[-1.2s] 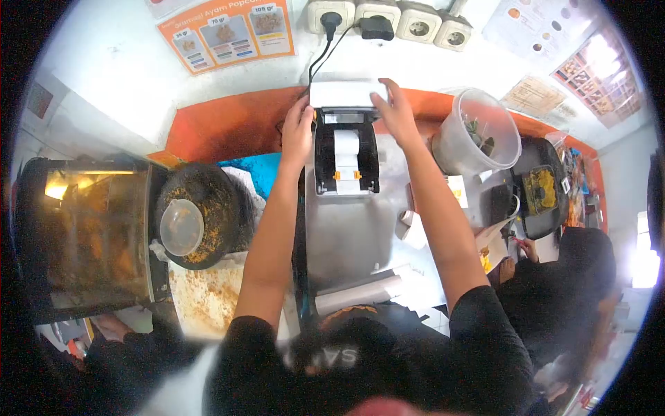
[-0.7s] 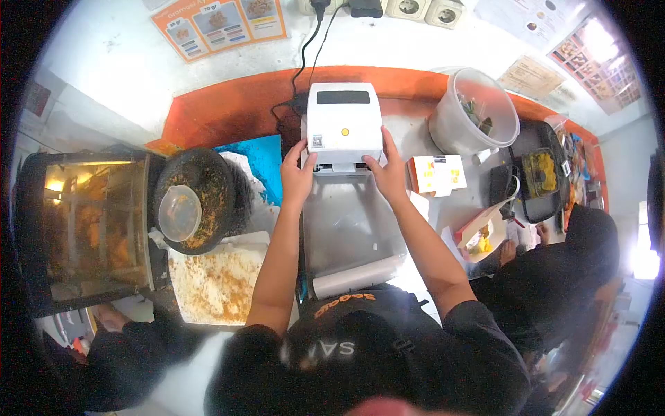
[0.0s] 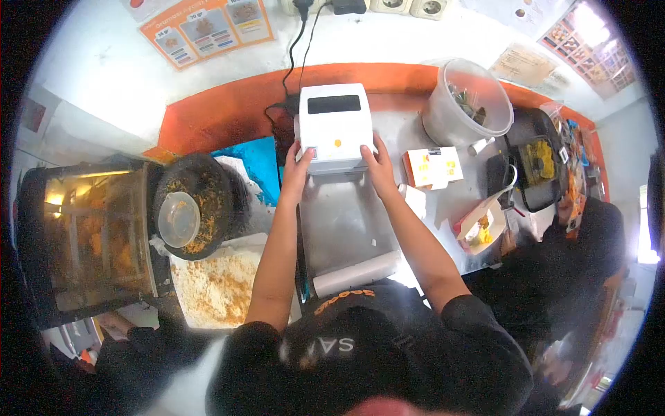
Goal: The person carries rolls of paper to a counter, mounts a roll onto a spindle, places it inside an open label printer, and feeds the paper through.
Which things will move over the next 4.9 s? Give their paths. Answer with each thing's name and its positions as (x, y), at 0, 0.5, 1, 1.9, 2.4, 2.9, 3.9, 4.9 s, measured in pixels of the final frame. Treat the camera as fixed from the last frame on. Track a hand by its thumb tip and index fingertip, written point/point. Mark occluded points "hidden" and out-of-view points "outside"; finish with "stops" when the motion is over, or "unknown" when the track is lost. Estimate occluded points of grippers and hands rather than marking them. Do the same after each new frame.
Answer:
white label paper strip: (337, 161) (337, 161) (337, 161) (337, 161) (337, 161) (337, 161) (335, 155) (340, 251)
right hand: (361, 148)/(372, 136) (363, 149)/(371, 136) (361, 145)/(372, 135) (363, 132)/(370, 124) (364, 133)/(371, 124) (365, 165)/(384, 159) (363, 143)/(342, 140) (369, 286)/(356, 285)

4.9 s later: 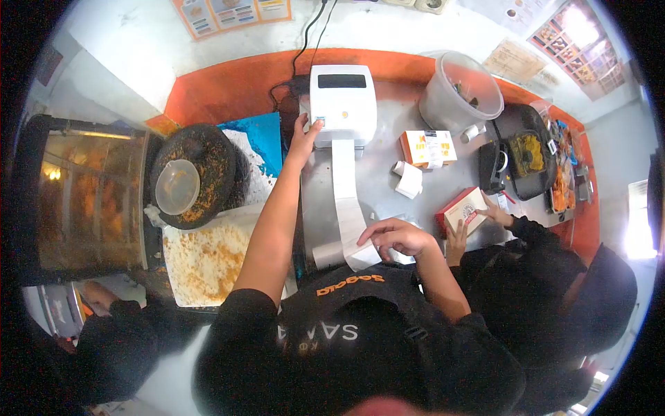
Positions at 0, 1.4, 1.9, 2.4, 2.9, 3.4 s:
white label paper strip: (347, 206) (348, 176) (351, 176) (350, 179) (342, 192) (346, 173)
left hand: (320, 122)/(306, 116) (338, 175)/(336, 170) (339, 176)/(338, 174) (340, 182)/(339, 177) (328, 214)/(326, 205) (340, 181)/(332, 165)
right hand: (375, 242)/(361, 243) (354, 169)/(355, 162) (357, 170)/(358, 165) (361, 174)/(360, 173) (370, 183)/(368, 181) (353, 172)/(355, 165)

